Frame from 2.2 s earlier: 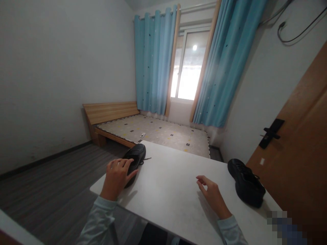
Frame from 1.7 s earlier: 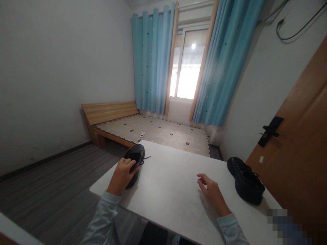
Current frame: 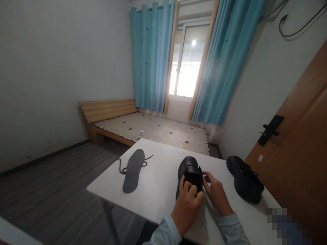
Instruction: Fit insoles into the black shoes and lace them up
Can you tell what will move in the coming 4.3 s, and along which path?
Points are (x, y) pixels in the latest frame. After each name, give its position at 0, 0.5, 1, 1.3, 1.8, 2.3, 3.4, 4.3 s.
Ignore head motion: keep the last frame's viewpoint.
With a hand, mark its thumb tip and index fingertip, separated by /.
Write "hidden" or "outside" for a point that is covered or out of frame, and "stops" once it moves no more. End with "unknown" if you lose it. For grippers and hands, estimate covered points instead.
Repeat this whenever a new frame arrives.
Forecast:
black shoe: (190, 177) (190, 178) (191, 188) (191, 188) (191, 188) (191, 188) (191, 188) (195, 190)
gray insole: (133, 171) (133, 171) (133, 171) (135, 171) (138, 170) (152, 159) (201, 195) (202, 204)
left hand: (199, 196)/(200, 199) (201, 202)/(197, 193) (156, 157)/(154, 156) (142, 159)/(138, 152) (140, 158)/(139, 148) (157, 141)/(156, 141) (195, 160)/(197, 158) (193, 172)/(200, 176)
right hand: (203, 178)/(200, 175) (204, 179)/(201, 173) (204, 180)/(201, 174) (204, 180)/(201, 174) (205, 177)/(202, 172) (204, 166)/(201, 164) (200, 169)/(198, 169) (201, 169)/(198, 169)

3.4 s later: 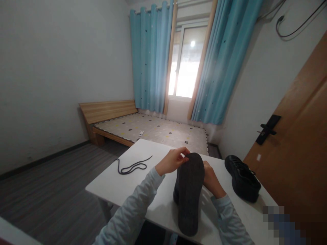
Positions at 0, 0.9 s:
gray insole: (190, 193) (193, 202)
left hand: (188, 159)/(190, 157) (187, 172)/(193, 175)

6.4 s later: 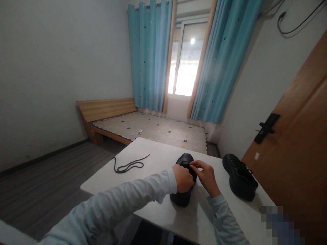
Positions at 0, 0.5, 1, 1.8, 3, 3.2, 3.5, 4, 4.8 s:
left hand: (195, 183)/(187, 182) (187, 202)/(183, 188) (186, 201)/(182, 188) (172, 154)/(172, 155) (155, 152)/(156, 152) (162, 147)/(164, 148) (172, 149)/(173, 149) (176, 157)/(177, 157) (174, 159)/(176, 159)
right hand: (191, 165)/(190, 165) (191, 165)/(190, 165) (190, 166)/(189, 165) (190, 168)/(188, 168) (186, 173)/(186, 170) (184, 174)/(185, 170) (180, 170)/(182, 169) (180, 156)/(183, 161) (180, 162)/(180, 162)

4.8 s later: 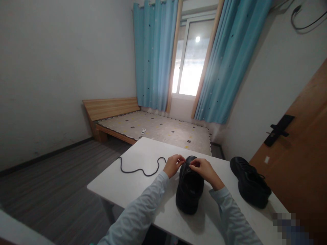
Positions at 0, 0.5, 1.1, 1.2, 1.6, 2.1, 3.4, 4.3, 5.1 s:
black shoelace: (143, 171) (143, 171) (145, 172) (145, 172) (145, 172) (146, 173) (150, 175) (154, 175) (155, 175)
left hand: (184, 162)/(186, 162) (183, 162)/(186, 163) (187, 162)/(186, 162) (187, 162)/(186, 162) (186, 162)/(187, 162) (187, 161)/(188, 162) (196, 164)/(196, 164) (202, 165)/(203, 165) (204, 165)/(203, 167)
right hand: (190, 166)/(190, 165) (190, 166)/(190, 166) (191, 164)/(190, 163) (191, 164)/(190, 163) (190, 164)/(190, 163) (192, 164)/(192, 164) (200, 159)/(201, 163) (206, 167)/(206, 165) (207, 168)/(207, 165)

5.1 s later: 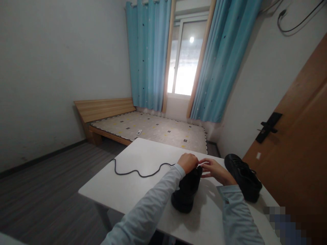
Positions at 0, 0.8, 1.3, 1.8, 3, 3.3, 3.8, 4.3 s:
black shoelace: (147, 176) (148, 176) (152, 175) (174, 163) (204, 170) (203, 170) (200, 156) (201, 153)
left hand: (197, 164)/(196, 165) (198, 165)/(198, 163) (194, 161)/(194, 161) (169, 172)/(169, 169) (170, 146)/(169, 145) (190, 152)/(188, 151) (180, 157)/(179, 157) (163, 146)/(162, 143)
right hand: (200, 167)/(200, 164) (197, 168)/(201, 170) (204, 169)/(208, 169) (217, 160)/(221, 162) unknown

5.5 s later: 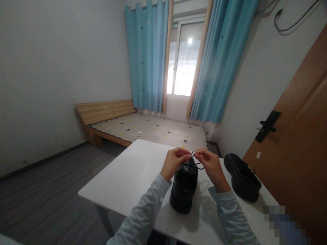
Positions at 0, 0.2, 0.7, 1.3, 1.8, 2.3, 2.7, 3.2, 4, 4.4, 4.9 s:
black shoelace: (197, 164) (198, 164) (198, 165) (191, 152) (194, 138) (201, 131) (200, 133) (198, 133) (174, 156) (151, 161) (151, 161)
left hand: (192, 156)/(190, 155) (194, 158)/(191, 156) (196, 161)/(192, 158) (191, 138)/(190, 137) (193, 116)/(192, 115) (203, 100)/(204, 99) (207, 99)/(207, 99) (204, 100)/(204, 100) (179, 143)/(178, 143) (182, 159)/(184, 159) (179, 165)/(180, 164)
right hand: (195, 154)/(195, 157) (195, 155)/(195, 157) (194, 155)/(194, 157) (193, 162)/(193, 161) (201, 155)/(202, 159) (204, 150)/(204, 154) (193, 166)/(196, 153) (192, 172)/(194, 157) (190, 159)/(189, 158) (182, 167)/(185, 166) (183, 169)/(185, 165)

